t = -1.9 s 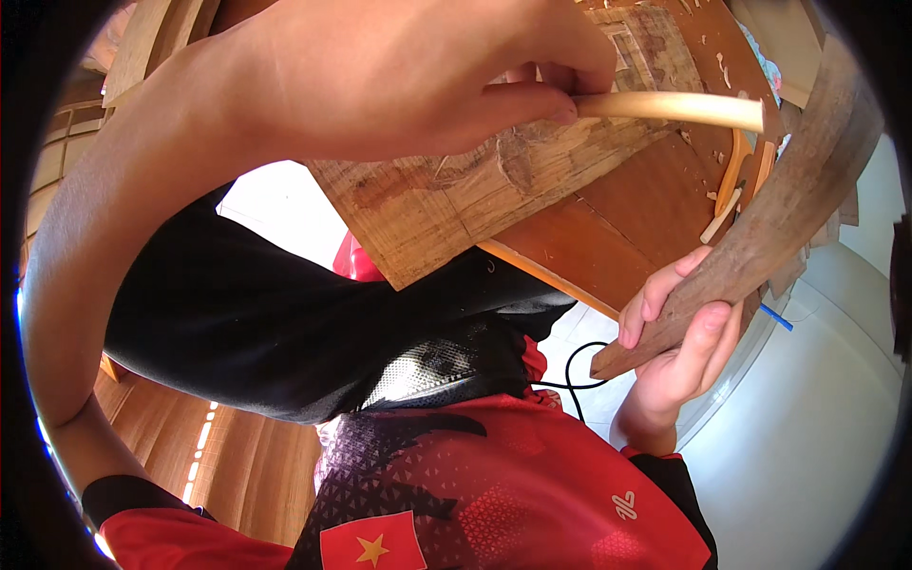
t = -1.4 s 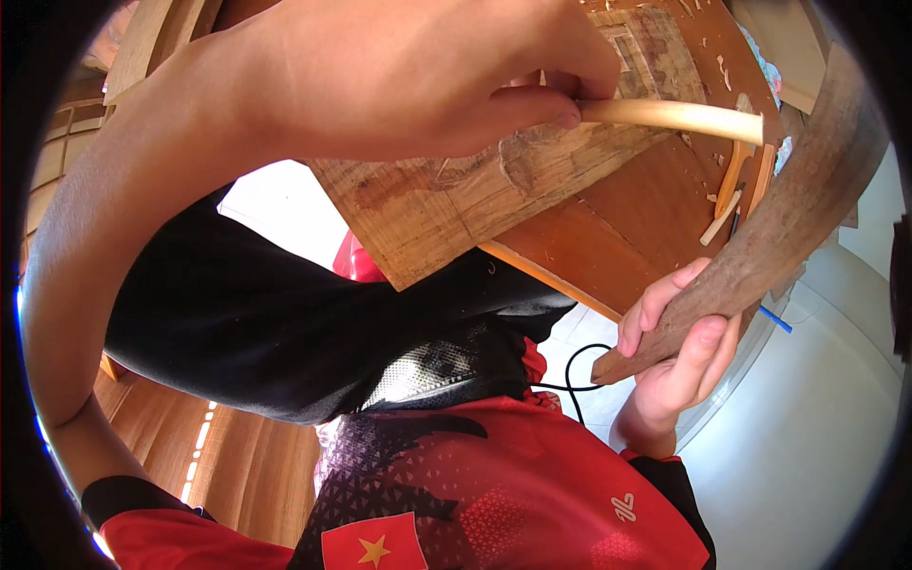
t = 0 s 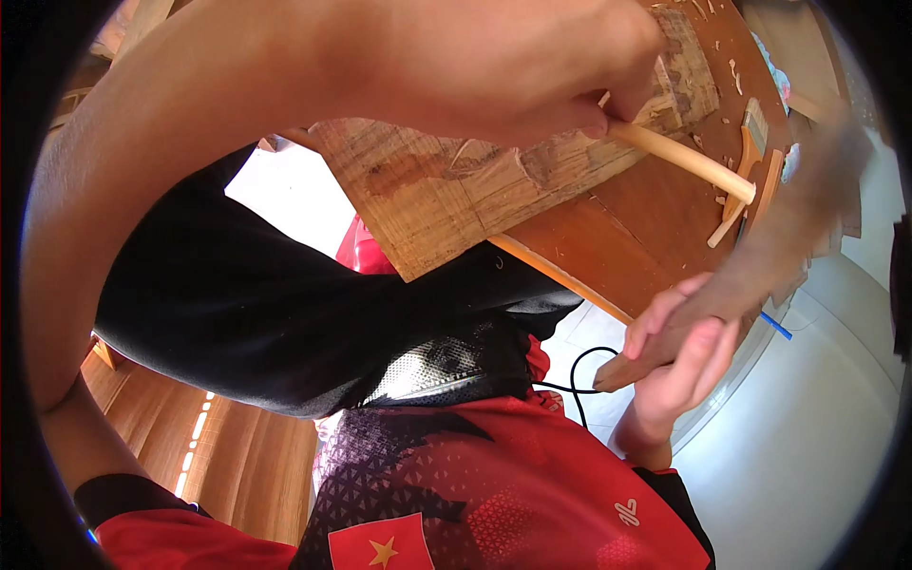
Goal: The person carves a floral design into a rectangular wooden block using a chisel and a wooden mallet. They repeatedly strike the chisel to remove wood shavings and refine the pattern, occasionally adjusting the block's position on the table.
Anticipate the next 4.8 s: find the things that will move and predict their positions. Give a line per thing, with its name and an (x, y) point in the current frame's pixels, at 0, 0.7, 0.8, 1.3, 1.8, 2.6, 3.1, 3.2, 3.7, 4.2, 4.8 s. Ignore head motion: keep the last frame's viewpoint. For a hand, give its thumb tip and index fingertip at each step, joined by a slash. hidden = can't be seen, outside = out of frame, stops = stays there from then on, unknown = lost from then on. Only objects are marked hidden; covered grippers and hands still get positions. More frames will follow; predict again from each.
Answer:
dark wooden mallet stick: (762, 259) (747, 235) (749, 235) (747, 230) (782, 258) (757, 253) (759, 223) (759, 189) (748, 133) (650, 108) (716, 123)
wooden-handled chisel: (648, 141) (678, 68) (663, 89) (655, 108) (659, 113) (656, 162) (652, 100) (651, 87) (638, 21) outside (605, 17)
left hand: (599, 79)/(586, 98) (619, 66)/(656, 61) (593, 80)/(631, 71) (577, 93)/(627, 89) (579, 101)/(611, 89) (602, 125)/(614, 98) (613, 17)/outside outside (573, 37)/(581, 19) outside (566, 52)/(571, 24)
right hand: (704, 318)/(681, 275) (712, 308)/(676, 268) (714, 308)/(676, 266) (707, 309)/(666, 271) (721, 331)/(689, 274) (717, 317)/(682, 268) (718, 284)/(685, 241) (688, 251)/(690, 213) (688, 97)/(695, 78) (583, 138)/(610, 105) (665, 116)/(671, 102)

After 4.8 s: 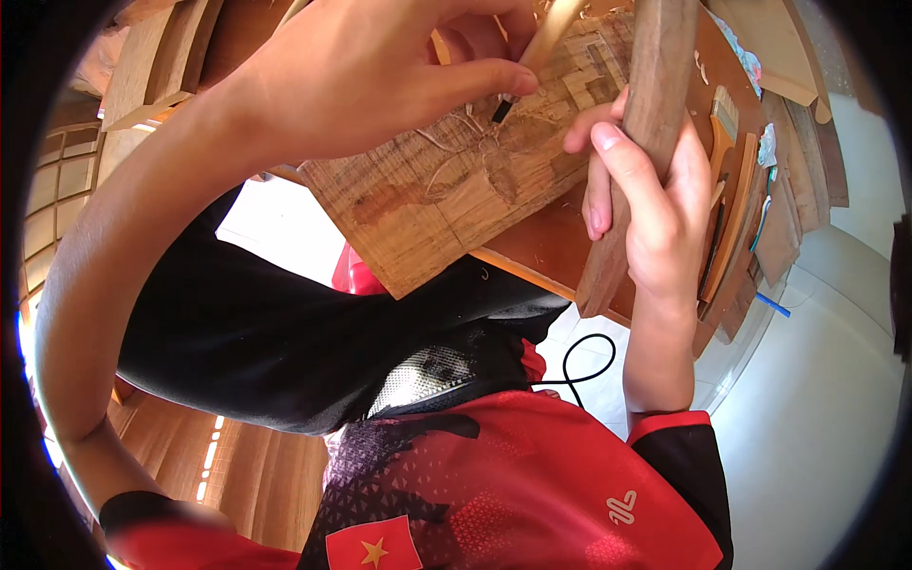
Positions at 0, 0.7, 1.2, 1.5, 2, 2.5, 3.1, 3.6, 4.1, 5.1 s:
dark wooden mallet stick: (651, 121) (642, 131) (540, 98) (490, 82) (600, 64) (703, 115) (757, 155) (752, 140) (662, 134) (488, 343)
wooden-handled chisel: (542, 46) (531, 60) outside outside outside outside outside stops
wooden-handled chisel: hidden hidden (373, 22) (373, 22) (373, 22) (373, 22) (395, 14) (332, 30) (413, 198) (448, 221)
left hand: (510, 84)/(514, 56) (531, 82)/(517, 68) outside outside outside outside (353, 31)/(335, 20) (399, 51)/(390, 30) (453, 172)/(458, 144) (463, 185)/(472, 171)
right hand: (603, 124)/(611, 109) (594, 127)/(600, 104) (509, 148)/(549, 106) (502, 158)/(529, 103) (561, 125)/(597, 109) (665, 146)/(680, 144) (725, 172)/(726, 165) (711, 176)/(718, 168) (630, 216)/(643, 200) (586, 358)/(613, 306)

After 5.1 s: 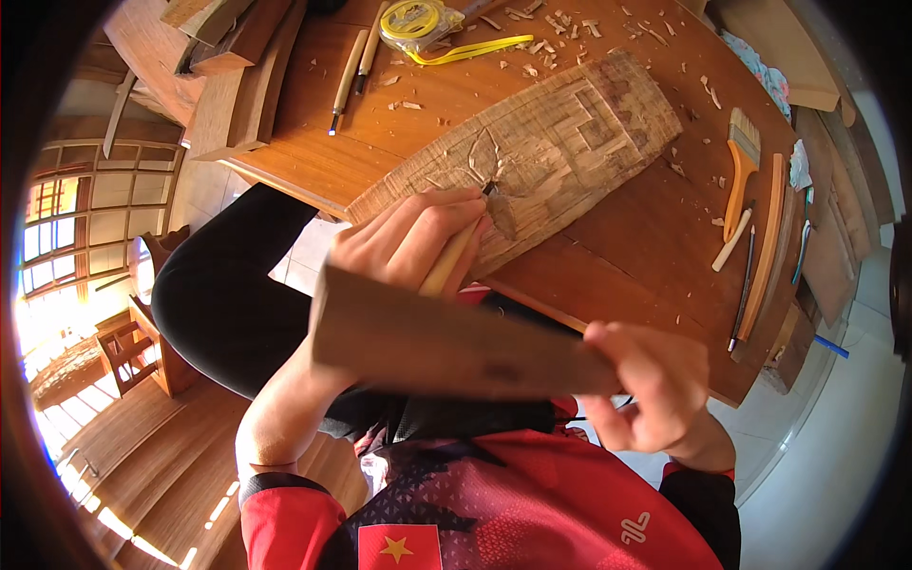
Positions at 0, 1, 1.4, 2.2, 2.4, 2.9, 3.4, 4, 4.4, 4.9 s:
dark wooden mallet stick: (477, 353) (465, 388) (473, 380) (482, 377) (488, 373) (510, 378) (532, 415) (520, 406) (525, 403) (531, 416)
wooden-handled chisel: (453, 254) (452, 264) (449, 264) (462, 264) (461, 263) (468, 262) (471, 261) (469, 258) (476, 260) (477, 258)
left hand: (470, 226)/(470, 214) (483, 225)/(470, 209) (483, 231)/(468, 216) (489, 224)/(474, 215) (490, 221)/(474, 214) (491, 222)/(479, 213) (496, 219)/(481, 209) (499, 220)/(477, 207) stops
right hand: (574, 379)/(589, 325) (536, 396)/(541, 358) (538, 392)/(545, 354) (541, 399)/(549, 365) (547, 387)/(552, 359) (592, 387)/(587, 367) (639, 377)/(613, 366) (628, 373)/(603, 365) (636, 371)/(608, 358) (633, 369)/(610, 353)

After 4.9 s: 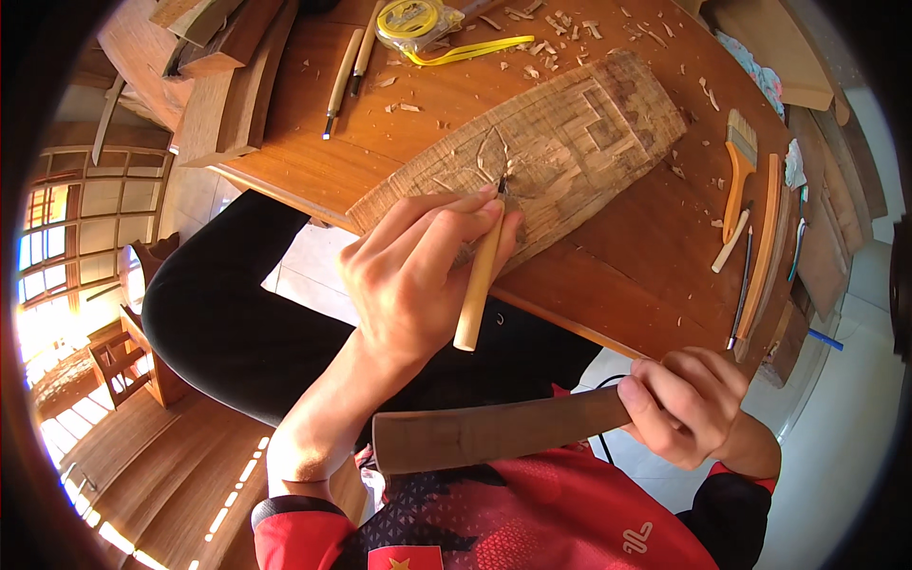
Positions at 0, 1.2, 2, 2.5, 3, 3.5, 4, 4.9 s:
dark wooden mallet stick: (542, 423) (543, 368) (696, 191) (670, 171) (651, 160) (663, 143) (551, 122) (675, 157)
carved rectangular wooden block: (527, 160) (527, 160) (527, 160) (527, 160) (532, 172) (529, 172) (547, 156) (547, 156)
wooden-handled chisel: (483, 264) (476, 91) (423, 147) (467, 91) (465, 79) (506, 77) (367, 92) (479, 260)
left hand: (505, 215)/(485, 212) (492, 148)/(482, 126) (469, 177)/(475, 154) (473, 126)/(485, 66) (480, 119)/(491, 68) (529, 92)/(535, 46) (386, 126)/(388, 81) (502, 216)/(492, 202)
right hand: (642, 372)/(621, 358) (627, 365)/(634, 344) (689, 242)/(702, 220) (672, 214)/(659, 190) (667, 134)/(633, 145) (635, 144)/(633, 130) (542, 164)/(555, 117) (639, 203)/(654, 181)

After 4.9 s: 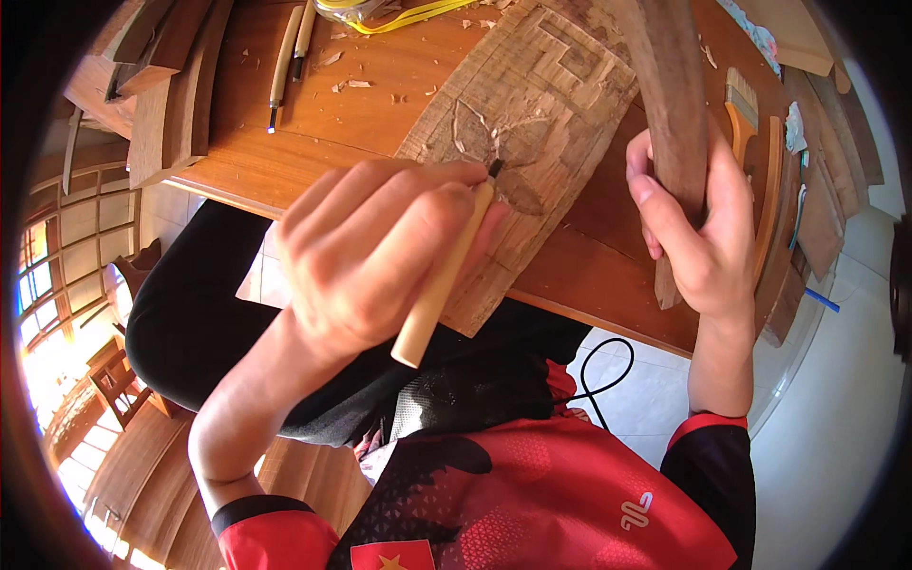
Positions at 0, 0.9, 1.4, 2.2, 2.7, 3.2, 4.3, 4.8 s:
dark wooden mallet stick: (677, 128) (553, 326) (535, 402) (559, 387) (566, 365) (573, 391) (615, 350) (635, 363)
wooden-handled chisel: (450, 261) (484, 184) (465, 264) (473, 260) (476, 259) (479, 262) (489, 258) (488, 259)
left hand: (474, 204)/(459, 194) (474, 216)/(486, 185) (481, 201)/(489, 176) (482, 193)/(484, 180) (484, 191)/(488, 179) (483, 215)/(491, 178) stops
right hand: (635, 181)/(652, 155) (591, 375)/(607, 336) (580, 401)/(594, 364) (614, 368)/(631, 343) (616, 379)/(635, 349) (614, 379)/(628, 345) (650, 362)/(662, 322) (687, 325)/(682, 315)

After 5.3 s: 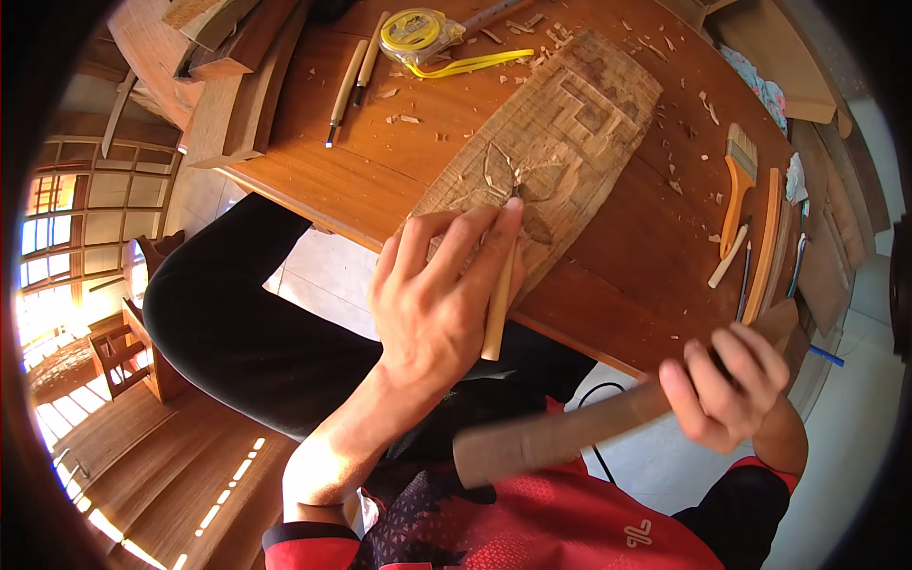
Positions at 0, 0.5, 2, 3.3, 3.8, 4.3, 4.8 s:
dark wooden mallet stick: (627, 409) (634, 370) (632, 377) (639, 356) (643, 355) (625, 400) (623, 362)
wooden-handled chisel: (502, 278) (503, 278) (504, 266) (515, 261) (511, 260) stops
left hand: (500, 249)/(511, 208) (499, 246)/(511, 208) (490, 279)/(471, 242) (506, 248)/(492, 264) (514, 232)/(478, 250) stops
right hand: (681, 363)/(671, 347) (681, 338)/(677, 322) (667, 370)/(658, 339) (668, 387)/(679, 346) (665, 388)/(680, 345) (657, 384)/(676, 342) (650, 381)/(676, 340)

